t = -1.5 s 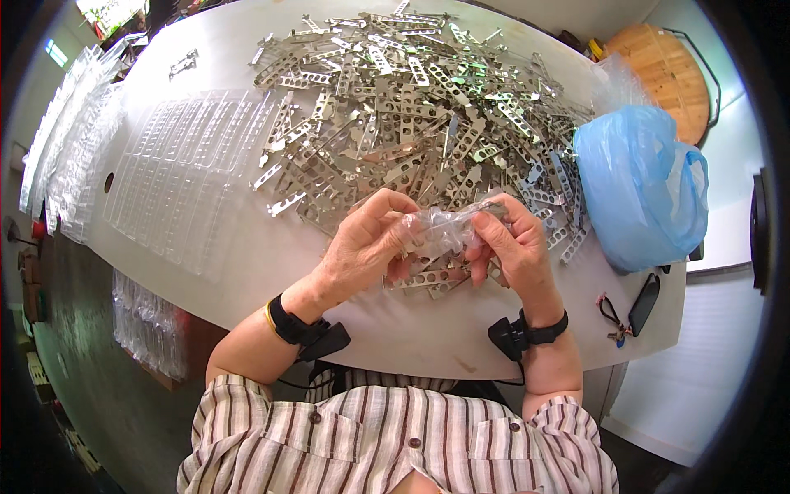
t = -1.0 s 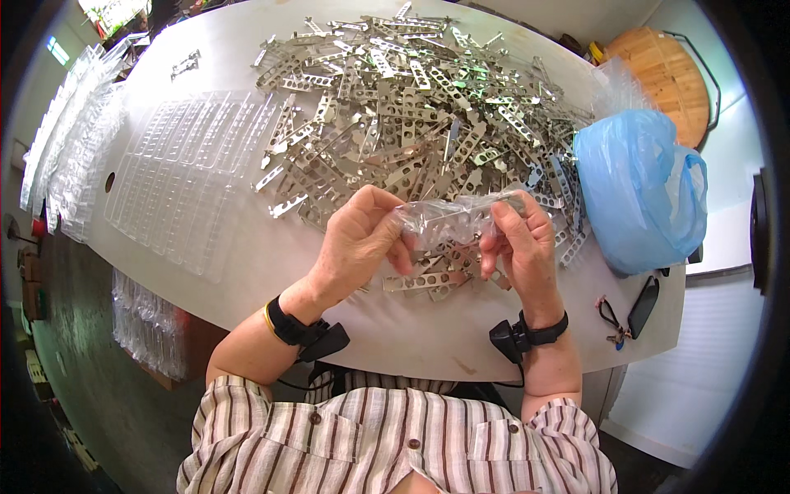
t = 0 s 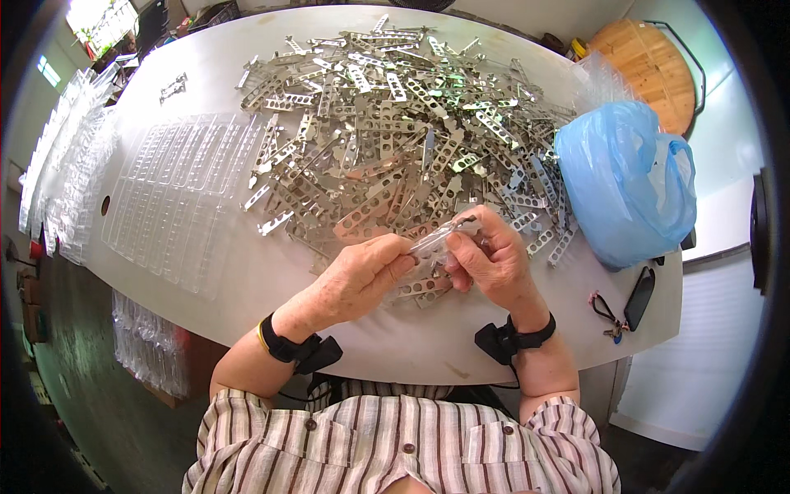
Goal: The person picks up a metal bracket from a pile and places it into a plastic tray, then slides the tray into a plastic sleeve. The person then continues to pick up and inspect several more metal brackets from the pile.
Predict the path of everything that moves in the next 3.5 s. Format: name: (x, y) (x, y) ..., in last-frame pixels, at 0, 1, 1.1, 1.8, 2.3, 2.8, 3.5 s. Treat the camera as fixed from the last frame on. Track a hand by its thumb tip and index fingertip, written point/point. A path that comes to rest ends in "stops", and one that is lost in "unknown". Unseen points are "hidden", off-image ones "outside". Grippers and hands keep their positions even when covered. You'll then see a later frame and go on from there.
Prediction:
clear plastic sleeve with metal bracket: (430, 245) (418, 258) (419, 258) (420, 262) (416, 265) (423, 275) (330, 156)
clear plastic tray: (180, 195) (180, 195) (173, 193) (194, 214) (189, 216) (195, 223) (195, 223)
left hand: (410, 265)/(413, 255) (217, 230)/(204, 220) (220, 232)/(208, 222) (266, 260)/(257, 248) (259, 262)/(248, 247) (405, 278)/(399, 253) (295, 193)/(298, 190)
right hand: (454, 238)/(452, 234) (464, 223)/(466, 229) (463, 225)/(465, 230) (459, 228)/(462, 233) (461, 229)/(464, 234) (439, 255)/(442, 253) (454, 243)/(443, 218)

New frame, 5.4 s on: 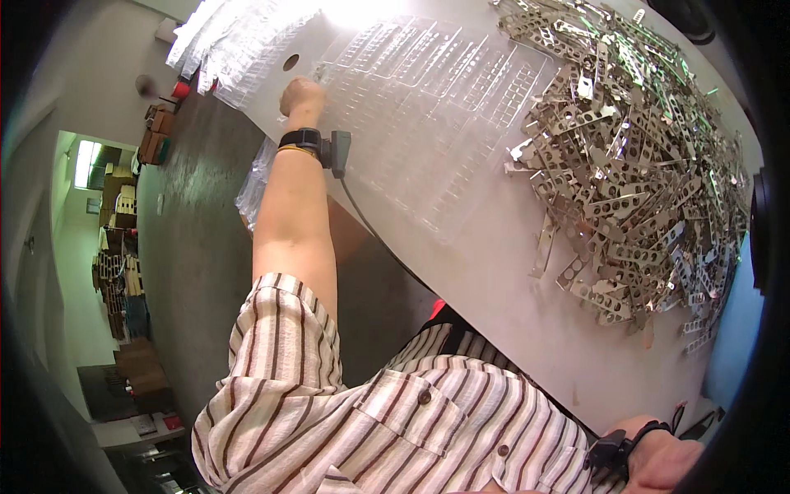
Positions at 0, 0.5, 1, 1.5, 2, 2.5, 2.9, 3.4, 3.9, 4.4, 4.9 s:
perforated metal bracket: hidden hidden hidden hidden hidden hidden (688, 235) (679, 270) stops
left hand: (316, 83)/(307, 87) (312, 85)/(305, 87) (318, 82)/(301, 84) (404, 49)/(399, 36) (638, 197)/(634, 187) (689, 162)/(674, 156) (676, 185)/(671, 195) (648, 241)/(650, 238) (650, 240)/(650, 237) (650, 236)/(651, 233) (647, 230)/(653, 226)
right hand: outside/(633, 489) (631, 493)/(633, 481) outside (679, 355)/(690, 351) (684, 284)/(674, 287) (688, 289)/(680, 290) (702, 290)/(703, 268) (701, 297)/(703, 273) (701, 306)/(706, 283) (693, 315)/(704, 292) (692, 308)/(702, 288)

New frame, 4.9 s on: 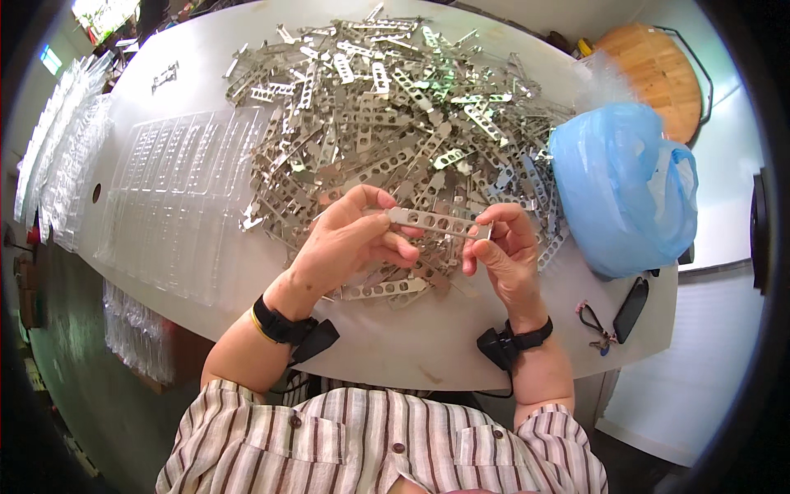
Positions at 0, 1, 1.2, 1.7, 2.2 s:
left hand: (383, 211)/(392, 203) (381, 211)/(392, 200) (381, 212)/(393, 201) (385, 213)/(397, 223) (387, 214)/(398, 224)
right hand: (477, 242)/(483, 219) (476, 243)/(480, 219) (476, 244)/(479, 220) (486, 238)/(482, 233) (493, 235)/(482, 245)

